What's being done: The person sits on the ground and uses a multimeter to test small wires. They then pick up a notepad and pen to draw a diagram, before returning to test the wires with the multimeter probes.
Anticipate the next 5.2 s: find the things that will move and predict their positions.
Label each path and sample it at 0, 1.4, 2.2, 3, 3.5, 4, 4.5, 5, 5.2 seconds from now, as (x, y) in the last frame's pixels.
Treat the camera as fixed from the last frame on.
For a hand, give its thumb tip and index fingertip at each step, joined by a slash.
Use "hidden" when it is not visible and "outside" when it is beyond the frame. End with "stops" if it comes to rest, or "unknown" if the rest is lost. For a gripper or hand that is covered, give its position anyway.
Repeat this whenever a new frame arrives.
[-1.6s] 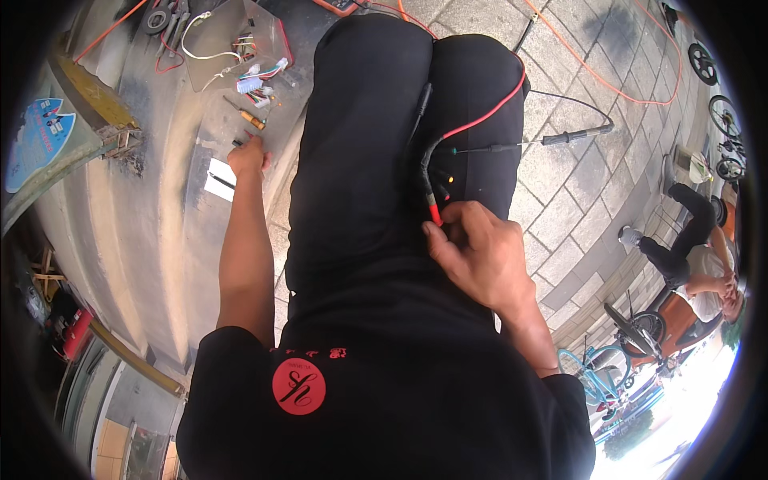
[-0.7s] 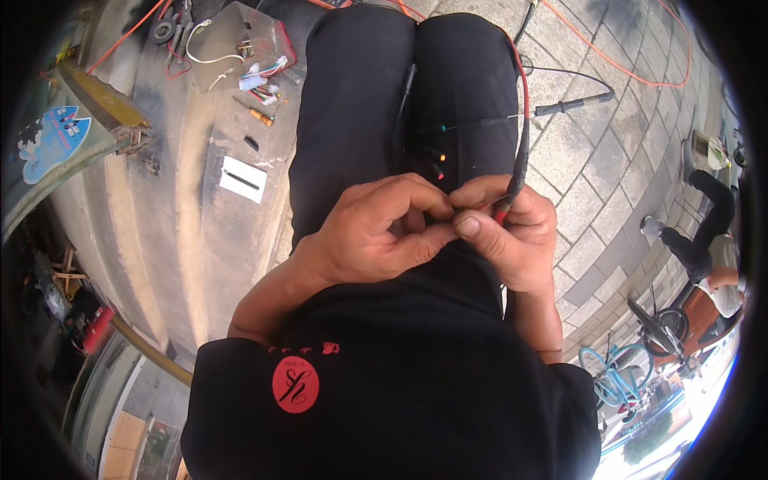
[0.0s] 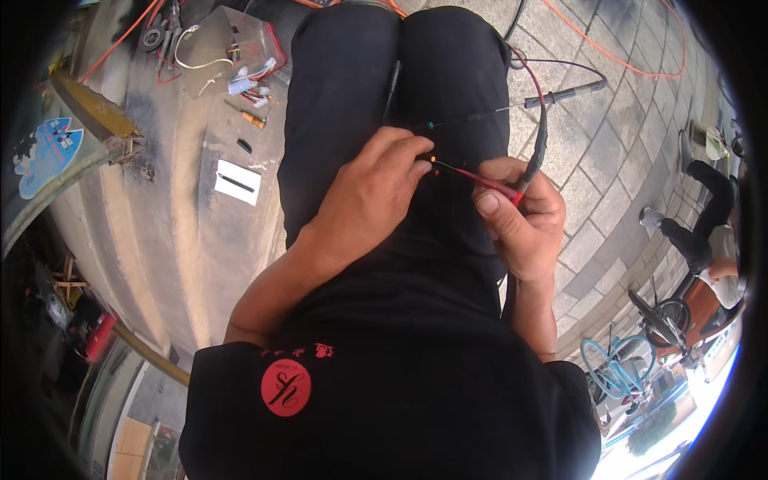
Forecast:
red multimeter probe: (516, 196) (494, 194) (495, 193) (548, 180) (508, 167) (501, 163) (493, 183) stops
red needle probe adapter: (470, 176) (446, 182) (447, 182) (469, 176) (450, 173) (450, 180) (460, 168) (466, 169) (471, 169)
black cable with colored connectors: (427, 157) (423, 175) (424, 174) (429, 169) (421, 167) (421, 170) (424, 165) stops
left hand: (425, 167)/(425, 147) (415, 178)/(425, 162) (418, 178)/(426, 163) (425, 175)/(434, 159) (418, 171)/(428, 161) (418, 173)/(430, 163) (424, 171)/(431, 155) stops
right hand: (483, 195)/(482, 168) (456, 189)/(467, 176) (458, 189)/(469, 177) (534, 176)/(504, 174) (544, 149)/(505, 153) (536, 147)/(502, 152) (455, 179)/(459, 154) (450, 178)/(448, 161) (462, 174)/(459, 160)

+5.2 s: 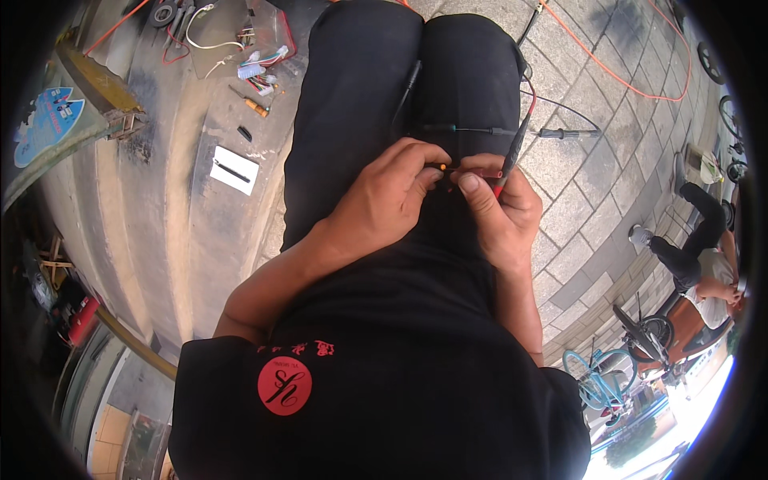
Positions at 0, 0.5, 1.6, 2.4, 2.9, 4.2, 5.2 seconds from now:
red multimeter probe: (499, 186) (499, 186) (486, 185) (511, 169) (567, 178) (513, 203) (495, 200)
red needle probe adapter: (479, 173) (477, 173) (464, 169) (460, 172) (466, 171) (488, 184) (466, 178)
right hand: (470, 177)/(468, 163) (466, 179)/(465, 167) (455, 175)/(458, 159) (539, 154)/(508, 155) (561, 173)/(522, 180) (480, 189)/(483, 171) (463, 188)/(470, 171)

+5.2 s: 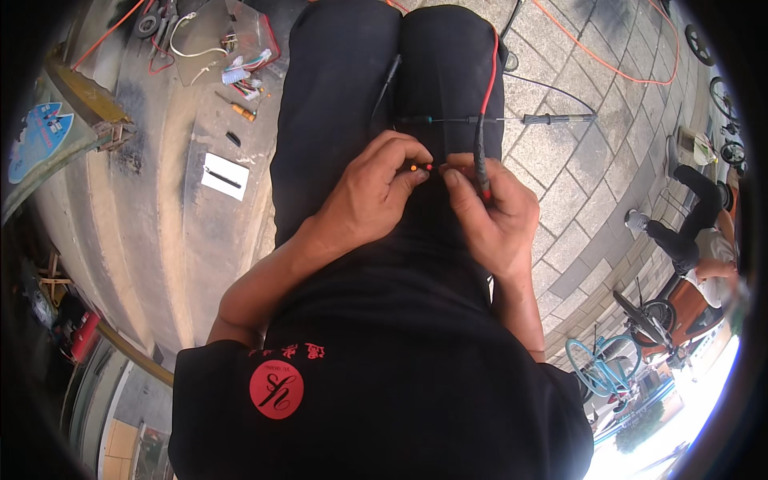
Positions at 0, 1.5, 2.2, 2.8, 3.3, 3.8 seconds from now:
red multimeter probe: (485, 190) (513, 161) (516, 191) (493, 182) stops
red needle probe adapter: (454, 169) (456, 175) (474, 169) (458, 167) stops
right hand: (451, 179)/(458, 162) (497, 160)/(486, 155) (483, 179)/(491, 164) (461, 176)/(466, 156) stops

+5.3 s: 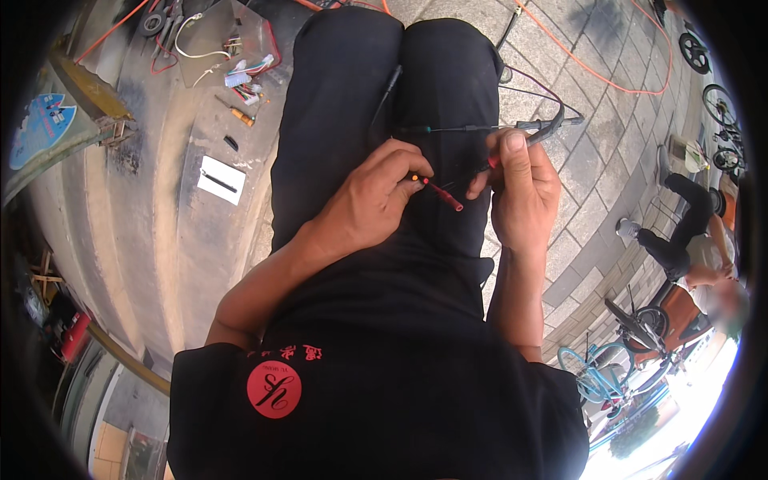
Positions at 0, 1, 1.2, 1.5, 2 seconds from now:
red multimeter probe: (494, 160) (534, 144) (478, 162) (453, 157) (459, 159)
red needle probe adapter: (446, 198) (436, 185) hidden hidden hidden
black cable with colored connectors: (415, 178) (410, 176) (408, 160) (403, 161) (411, 162)
left hand: (412, 183)/(426, 172) (412, 182)/(419, 169) (414, 168)/(419, 158) (413, 166)/(414, 155) (417, 167)/(422, 157)
right hand: (517, 136)/(490, 144) (518, 141)/(497, 157) (451, 172)/(449, 148) (431, 167)/(447, 156) (439, 169)/(456, 166)

